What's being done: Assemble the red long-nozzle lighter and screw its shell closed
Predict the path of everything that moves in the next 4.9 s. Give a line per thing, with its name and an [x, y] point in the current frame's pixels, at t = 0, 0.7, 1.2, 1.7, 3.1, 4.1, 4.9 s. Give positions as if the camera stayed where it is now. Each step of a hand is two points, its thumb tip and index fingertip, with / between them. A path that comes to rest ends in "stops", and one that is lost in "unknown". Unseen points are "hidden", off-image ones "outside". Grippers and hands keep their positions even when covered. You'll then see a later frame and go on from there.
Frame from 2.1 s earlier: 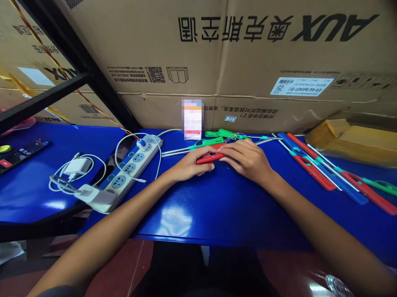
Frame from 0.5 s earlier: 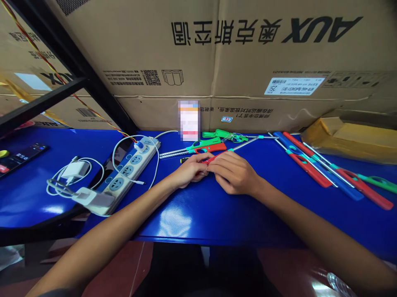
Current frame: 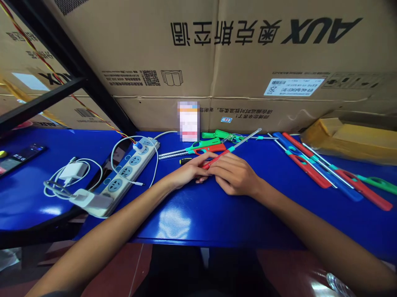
red long-nozzle lighter: [220, 157] [220, 157] [220, 157] [219, 158] [215, 157] [214, 157] [211, 166]
left hand: [212, 176]/[220, 161] [214, 172]/[213, 167] [215, 171]/[213, 167] [211, 171]/[213, 167] [201, 165]/[207, 156] [202, 165]/[203, 159] [205, 170]/[204, 165]
right hand: [217, 172]/[207, 175] [217, 175]/[206, 176] [217, 173]/[209, 176] [217, 172]/[211, 175] [218, 162]/[213, 152] [218, 161]/[213, 152] [215, 162]/[214, 163]

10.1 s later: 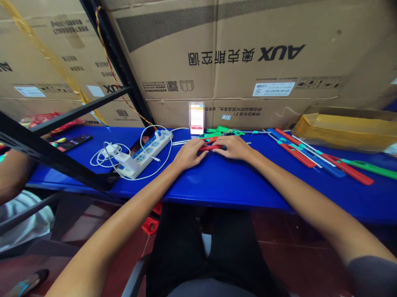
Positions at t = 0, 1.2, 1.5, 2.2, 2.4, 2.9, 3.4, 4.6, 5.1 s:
right hand: [214, 150]/[210, 148] [240, 134]/[236, 133] [240, 136]/[237, 129] [239, 136]/[237, 130] [239, 136]/[238, 130] [246, 133]/[242, 131] stops

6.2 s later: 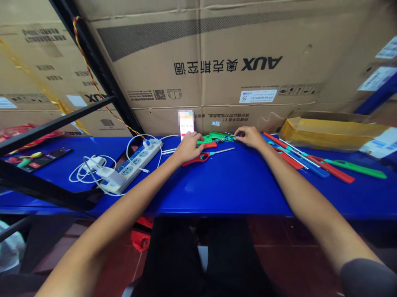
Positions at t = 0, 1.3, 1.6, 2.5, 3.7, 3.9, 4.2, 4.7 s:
green lighter shell half: [217, 136] [219, 154] [221, 160] [215, 164] stops
lighter inner mechanism with wires: [228, 139] [224, 142] [221, 142] [223, 141] [206, 151] [205, 150] [204, 149] [202, 145]
left hand: [203, 145]/[204, 143] [210, 153]/[214, 151] [217, 158]/[218, 158] [220, 144]/[222, 143] [206, 150]/[209, 148] [204, 148]/[207, 148] [206, 145]/[207, 145] [205, 142]/[206, 141]
right hand: [234, 138]/[234, 137] [237, 143]/[232, 140] [231, 141]/[231, 141] [230, 139]/[230, 139] [212, 145]/[212, 148] [211, 143]/[211, 146] [210, 139]/[210, 143] [210, 136]/[210, 138]

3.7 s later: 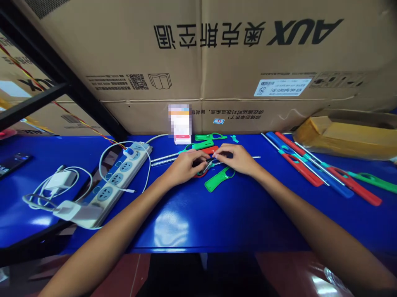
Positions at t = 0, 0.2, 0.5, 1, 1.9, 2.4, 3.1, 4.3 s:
left hand: [207, 163]/[211, 159] [205, 160]/[209, 158] [207, 157]/[209, 156] [207, 156]/[208, 152] [209, 155]/[207, 153] [210, 159]/[209, 155] [210, 159]/[208, 159] [211, 161]/[210, 160]
right hand: [215, 156]/[214, 159] [214, 154]/[213, 157] [214, 151]/[212, 154] [214, 150]/[213, 150] [215, 151]/[212, 151] [215, 153]/[212, 154] [216, 152]/[211, 154] [220, 152]/[209, 157]

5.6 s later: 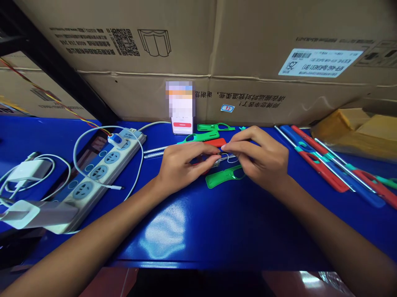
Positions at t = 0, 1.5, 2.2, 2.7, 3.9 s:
right hand: [235, 145]/[220, 152] [223, 154]/[224, 153] [222, 157]/[225, 154] [223, 157]/[224, 154] [224, 153]/[225, 148]

